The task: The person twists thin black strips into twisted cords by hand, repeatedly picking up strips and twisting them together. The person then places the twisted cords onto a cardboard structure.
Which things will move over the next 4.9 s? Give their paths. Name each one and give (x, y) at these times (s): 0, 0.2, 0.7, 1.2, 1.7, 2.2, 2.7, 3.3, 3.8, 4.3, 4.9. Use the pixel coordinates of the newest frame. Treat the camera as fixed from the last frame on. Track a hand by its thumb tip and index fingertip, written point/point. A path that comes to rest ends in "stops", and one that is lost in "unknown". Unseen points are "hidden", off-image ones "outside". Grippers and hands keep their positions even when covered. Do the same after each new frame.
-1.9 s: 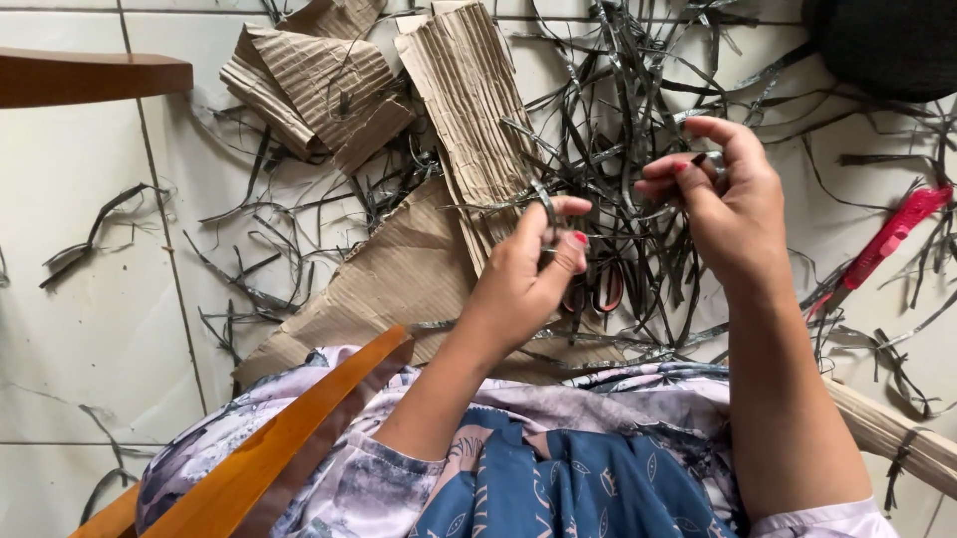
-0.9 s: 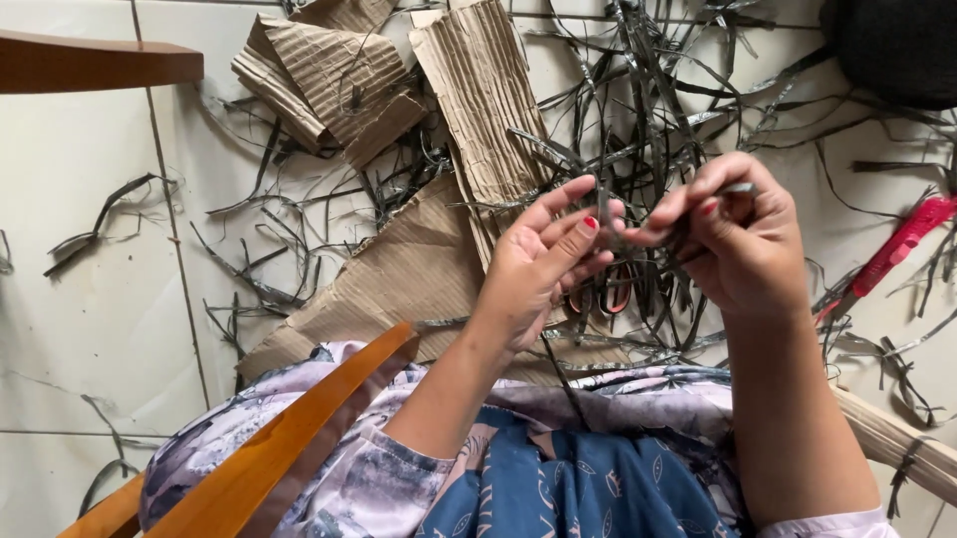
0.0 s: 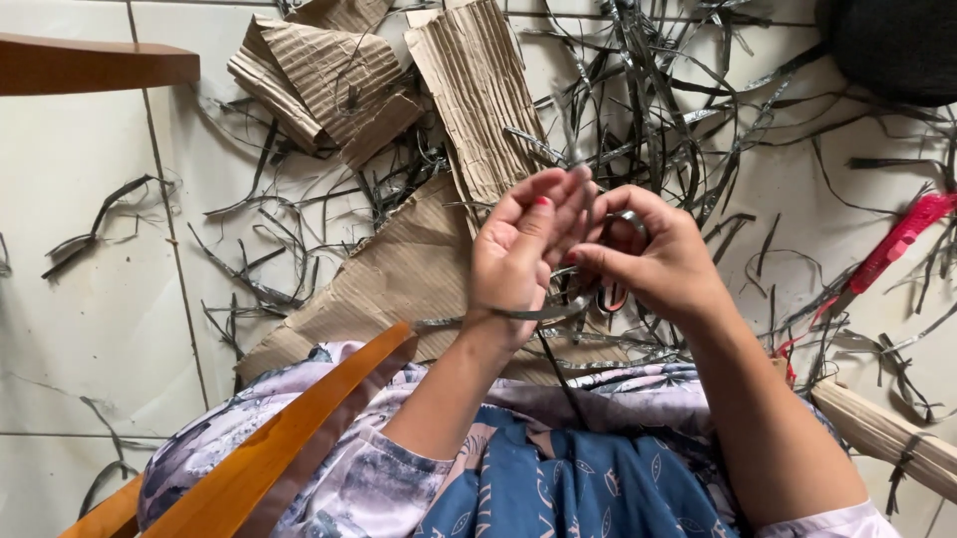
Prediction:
thin black plastic strip: (576, 299) (597, 210) (571, 157) (521, 163) (575, 270) (586, 246) (616, 254) (596, 267) (596, 269) (606, 321) hidden
left hand: (547, 203)/(559, 175) (605, 251)/(575, 193) (435, 177)/(463, 190) (392, 206)/(417, 235) (422, 193)/(431, 190) (578, 250)/(583, 184) (564, 273)/(605, 236) (569, 273)/(574, 282) (584, 280)/(592, 286) (596, 366)/(600, 322) outside
right hand: (560, 258)/(577, 220) (588, 222)/(603, 190) (686, 168)/(677, 173) (767, 207)/(749, 220) (770, 194)/(747, 192) (744, 135)/(787, 79) (699, 164)/(699, 143) (621, 274)/(618, 264) (613, 252)/(618, 268) (618, 297)/(622, 277) (473, 408)/(477, 378)

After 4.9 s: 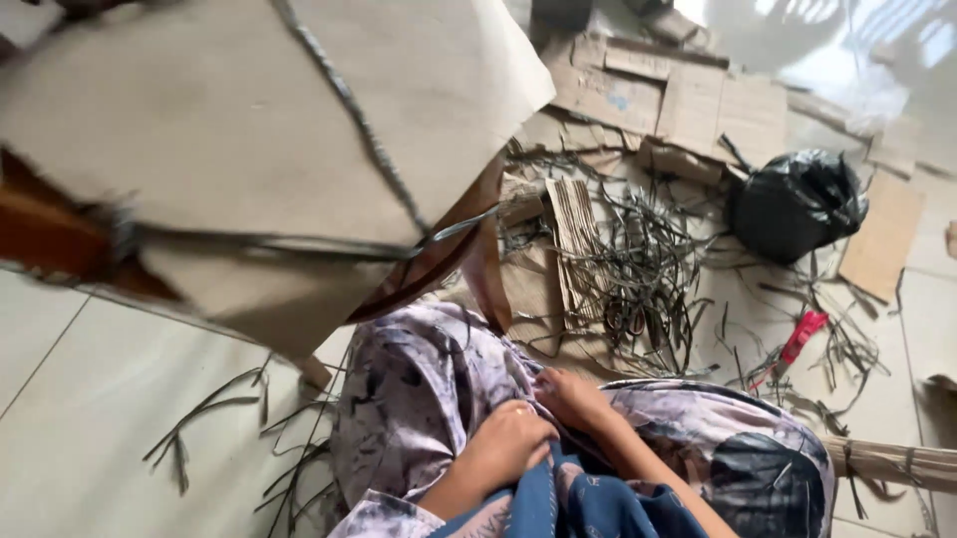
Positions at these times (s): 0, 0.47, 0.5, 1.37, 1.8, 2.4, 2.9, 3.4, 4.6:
left hand: (548, 446)/(556, 442) (521, 524)/(525, 524) (523, 535)/(532, 531) (532, 319)/(502, 294) (503, 307)/(496, 308) (431, 342)/(437, 338) (442, 339)/(443, 333) (523, 402)/(536, 388) (521, 339)/(502, 314)
right hand: (536, 393)/(540, 381) (491, 381)/(501, 382) (496, 385)/(500, 385) (517, 344)/(514, 302) (495, 343)/(497, 324) (439, 365)/(451, 325) (477, 370)/(472, 342) (537, 379)/(543, 353) (544, 336)/(537, 303)

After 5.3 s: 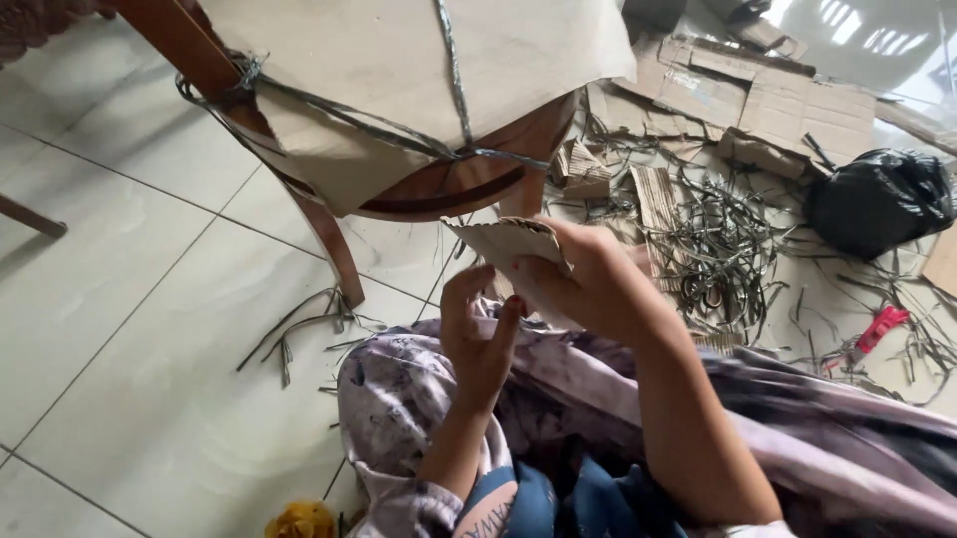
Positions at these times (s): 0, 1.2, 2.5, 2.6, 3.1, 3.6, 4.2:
long folded cardboard piece: (523, 266) (554, 259) (540, 258) (541, 258) (533, 248) (540, 257) (543, 277)
left hand: (515, 298)/(490, 274) (539, 269)/(534, 277) (560, 244)/(527, 231) (553, 246)/(530, 237) (554, 247)/(534, 242) (566, 288)/(559, 278) (551, 298)/(524, 274)
right hand: (528, 265)/(515, 247) (574, 260)/(560, 221) (535, 280)/(561, 249) (540, 312)/(556, 286) (575, 190)/(566, 147) (565, 172)/(559, 151) (576, 266)/(578, 218)

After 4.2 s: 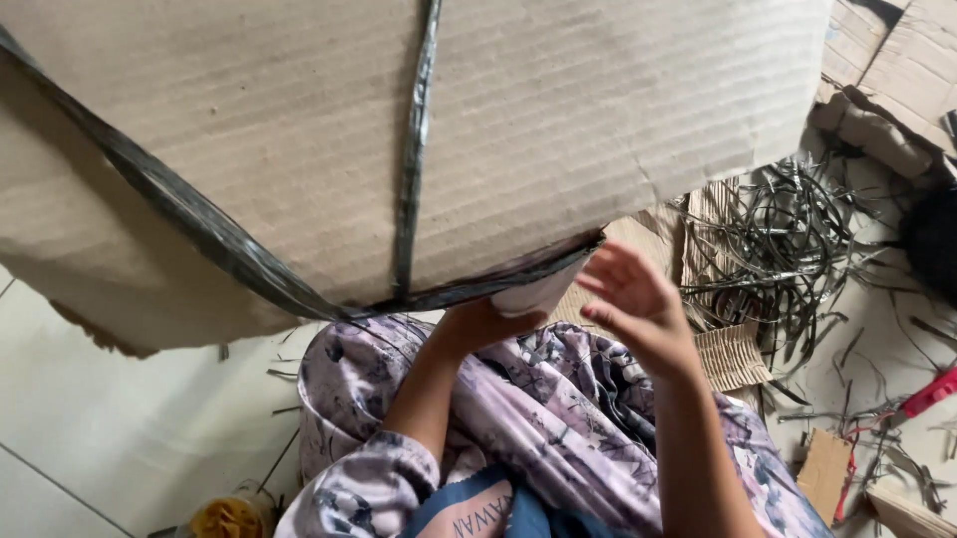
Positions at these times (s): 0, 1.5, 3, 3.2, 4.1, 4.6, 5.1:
long folded cardboard piece: (541, 290) hidden hidden hidden (658, 345) (659, 358) (682, 357)
yellow snack chip: hidden outside hidden (415, 485) hidden hidden hidden
left hand: (544, 326)/(518, 276) outside unknown
right hand: (583, 316)/(602, 242) (382, 485)/(374, 426) (512, 499)/(503, 426) (519, 470)/(518, 423) (609, 398)/(615, 392) (614, 366)/(602, 343) (849, 535)/(818, 480)

